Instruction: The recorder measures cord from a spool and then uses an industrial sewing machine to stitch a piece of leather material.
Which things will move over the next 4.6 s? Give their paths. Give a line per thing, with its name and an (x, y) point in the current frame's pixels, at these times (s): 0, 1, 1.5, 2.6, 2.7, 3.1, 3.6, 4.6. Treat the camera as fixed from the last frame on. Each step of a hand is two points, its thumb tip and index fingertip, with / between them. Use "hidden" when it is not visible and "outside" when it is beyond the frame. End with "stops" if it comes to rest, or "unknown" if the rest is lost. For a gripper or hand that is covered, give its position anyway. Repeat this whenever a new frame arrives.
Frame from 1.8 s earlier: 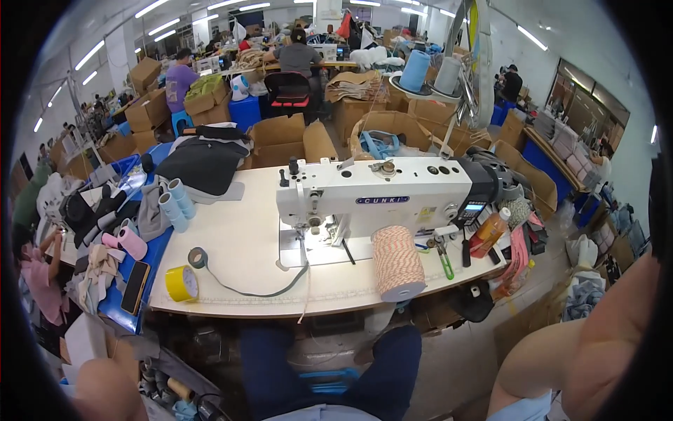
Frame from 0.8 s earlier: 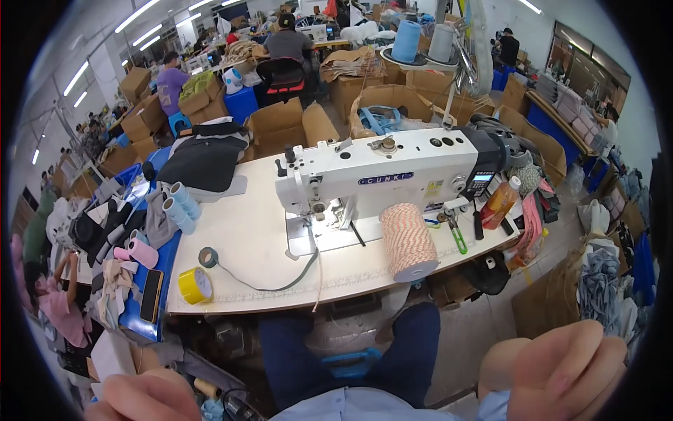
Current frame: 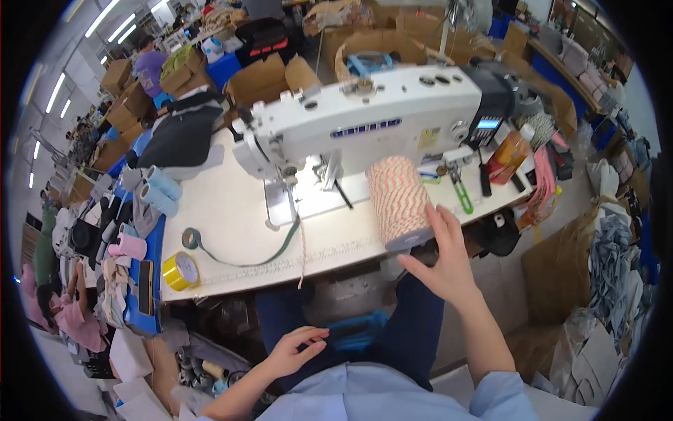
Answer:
spool of pink patterned cord: (400, 203) (400, 203) (400, 203) (408, 250) (406, 260) (381, 287) (356, 267) (319, 265)
left hand: (321, 347)/(326, 337) (353, 347)/(356, 342) (294, 328)/(290, 313) (320, 328)/(318, 311) (326, 327)/(325, 306) (367, 309)/(366, 270) (367, 281)/(350, 254) (284, 291)/(322, 255)
right hand: (407, 258)/(434, 206) (412, 280)/(434, 243) (450, 301)/(458, 283) (452, 264)/(435, 240) (451, 270)/(431, 247) (427, 294)/(390, 283) (368, 330)/(369, 317) (429, 342)/(431, 323)

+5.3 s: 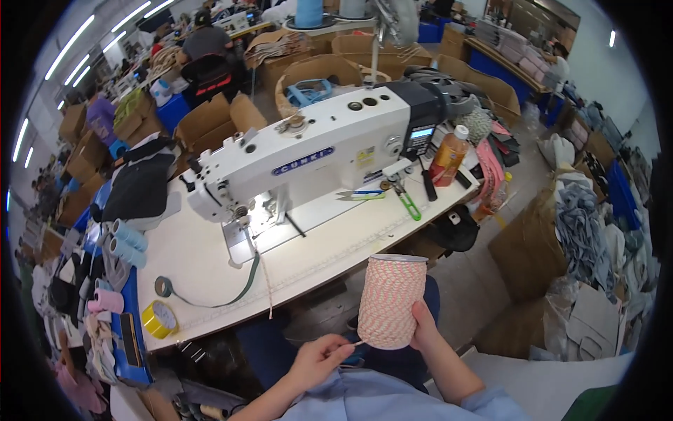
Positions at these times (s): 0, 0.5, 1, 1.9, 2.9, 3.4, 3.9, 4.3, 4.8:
spool of pink patterned cord: (392, 301) (378, 320) (338, 235) (346, 228) (346, 228) (335, 225) (344, 239) (395, 221) (521, 201)
long black-handled screwdriver: (462, 178) (462, 178) (462, 178) (462, 179) (418, 316) (394, 304) (386, 298) (433, 293) (525, 267)
left hand: (350, 350)/(348, 346) (354, 373)/(351, 375) (334, 342)/(337, 348) (311, 325)/(318, 326) (298, 269)/(295, 257) (320, 206)/(298, 186) (313, 250)/(290, 213) (331, 321)/(327, 322) (251, 383)/(240, 383)
right hand: (416, 306)/(398, 284) (396, 317)/(384, 302) (334, 245)/(360, 213) (466, 190)/(472, 182) (427, 326)/(422, 327) (401, 317)/(395, 322) (379, 306)/(375, 307) (428, 305)/(420, 297) (516, 266)/(511, 261)

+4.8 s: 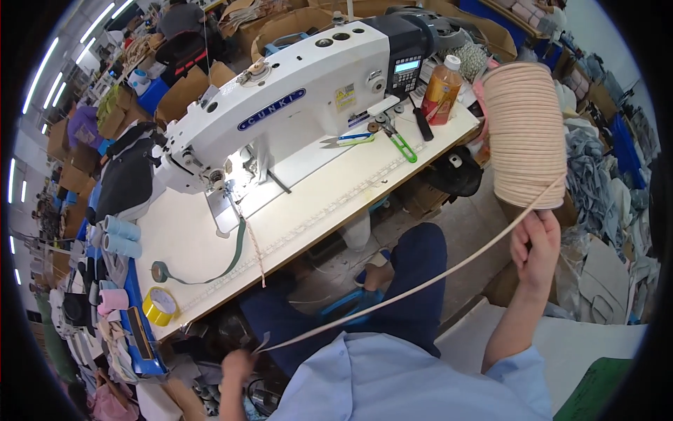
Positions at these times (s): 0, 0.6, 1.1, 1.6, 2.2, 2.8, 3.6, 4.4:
spool of pink patterned cord: (525, 136) (397, 203) (468, 163) (389, 212) (518, 126) (451, 123) (397, 214) (408, 211)
long black-handled screwdriver: (537, 212) (448, 280) (494, 231) (441, 281) hidden hidden (442, 271) (452, 266)
left hand: (261, 357)/(251, 359) (385, 279)/(377, 250) (206, 367)/(214, 375) (370, 281)/(360, 247) (165, 409)/(176, 418) (186, 377)/(174, 368) (342, 290)/(338, 283) (345, 288)/(347, 300)
right hand: (527, 211)/(520, 205) (440, 273)/(432, 263) (479, 233)/(475, 230) (430, 278)/(421, 270) (524, 195)/(519, 195) (476, 194)/(472, 188) (429, 277)/(421, 267) (439, 271)/(431, 263)

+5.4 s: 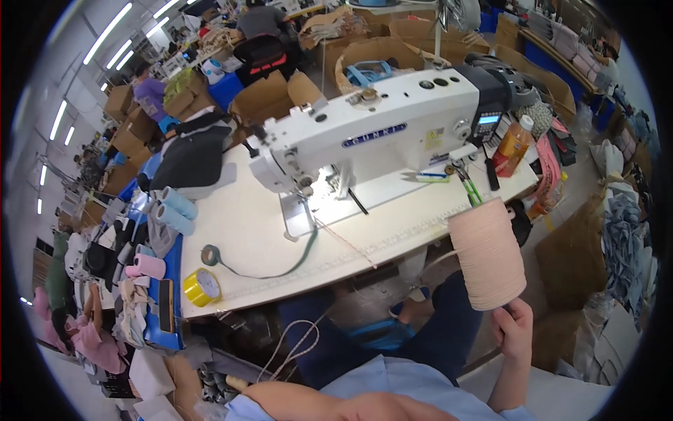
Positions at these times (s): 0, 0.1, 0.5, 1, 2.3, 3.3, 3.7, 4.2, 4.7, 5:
spool of pink patterned cord: (487, 255) (483, 252) (482, 258) (459, 275) (479, 257) (464, 262) (461, 273) (487, 264) (548, 241) (515, 260)
long black-handled screwdriver: (506, 308) (506, 308) (503, 314) (493, 329) (509, 314) (494, 321) (499, 331) (467, 203) (541, 157) (504, 188)
left hand: outside outside outside (421, 289)/(420, 266) (373, 312)/(373, 324) (411, 303)/(416, 289) (417, 276)/(412, 232) (446, 265)/(458, 251) (376, 338)/(375, 331) (416, 296)/(421, 268)
right hand: (497, 308)/(492, 307) (495, 307)/(489, 306) (493, 312)/(488, 310) (480, 332)/(473, 322) (495, 317)/(488, 304) (482, 328)/(474, 312) (484, 336)/(477, 323) (510, 333)/(504, 300) (550, 317)/(542, 292) (529, 331)/(528, 289)

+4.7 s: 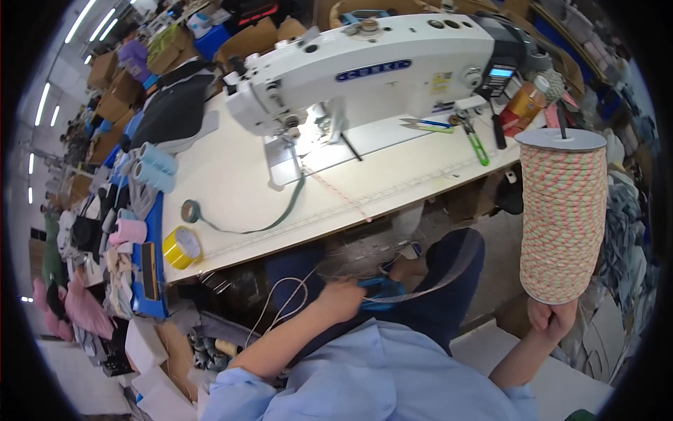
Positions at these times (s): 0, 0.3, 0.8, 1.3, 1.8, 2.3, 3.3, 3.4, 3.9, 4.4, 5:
spool of pink patterned cord: (562, 216) (526, 229) (491, 242) (491, 244) (479, 250) (464, 251) (447, 256) (447, 255) (459, 244) (488, 239) (474, 241)
long black-handled screwdriver: (563, 126) (521, 150) (468, 172) (463, 181) (520, 312) (510, 310) (500, 307) (501, 307) (503, 297) (456, 177) (511, 298)
left hand: (369, 298)/(369, 291) (421, 257)/(430, 225) (415, 239)/(426, 238) (378, 281)/(371, 241) (378, 286)/(379, 280) (407, 279)/(399, 217) (415, 290)/(414, 238) (413, 292)/(413, 240) (383, 266)/(386, 269) (369, 285)/(368, 246) (377, 285)/(372, 281)
right hand: (555, 298)/(550, 270) (534, 310)/(536, 264) (516, 318)/(512, 283) (518, 311)/(510, 309) (510, 318)/(502, 308) (497, 315)/(490, 303) (485, 312)/(477, 297) (486, 315)/(477, 300) (490, 305)/(481, 293) (510, 304)/(501, 294) (501, 306)/(494, 293)

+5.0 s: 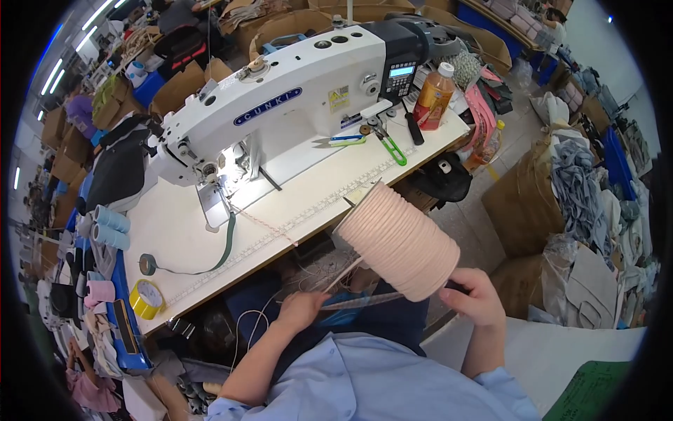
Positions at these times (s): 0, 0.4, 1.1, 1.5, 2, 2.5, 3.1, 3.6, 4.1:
spool of pink patterned cord: (399, 241) (389, 242) (414, 231) (382, 257) (377, 256) (407, 238) (385, 242) (398, 239) (380, 240)
long black-handled screwdriver: (454, 285) (449, 287) (468, 286) (452, 300) (450, 296) (466, 288) (443, 287) (458, 286) (439, 286)
left hand: (328, 302)/(324, 299) (338, 292)/(324, 254) (307, 301)/(304, 282) (352, 287)/(354, 259) (347, 296)/(356, 279) (315, 312)/(309, 287) (359, 312)/(367, 294) (300, 315)/(293, 308) (380, 317)/(390, 298)
right hand: (445, 296)/(434, 285) (436, 298)/(425, 286) (454, 292)/(444, 282) (436, 305)/(424, 295) (432, 303)/(420, 292) (450, 296)/(439, 285) (432, 297)/(421, 286) (444, 294)/(434, 282) (427, 296)/(416, 282)

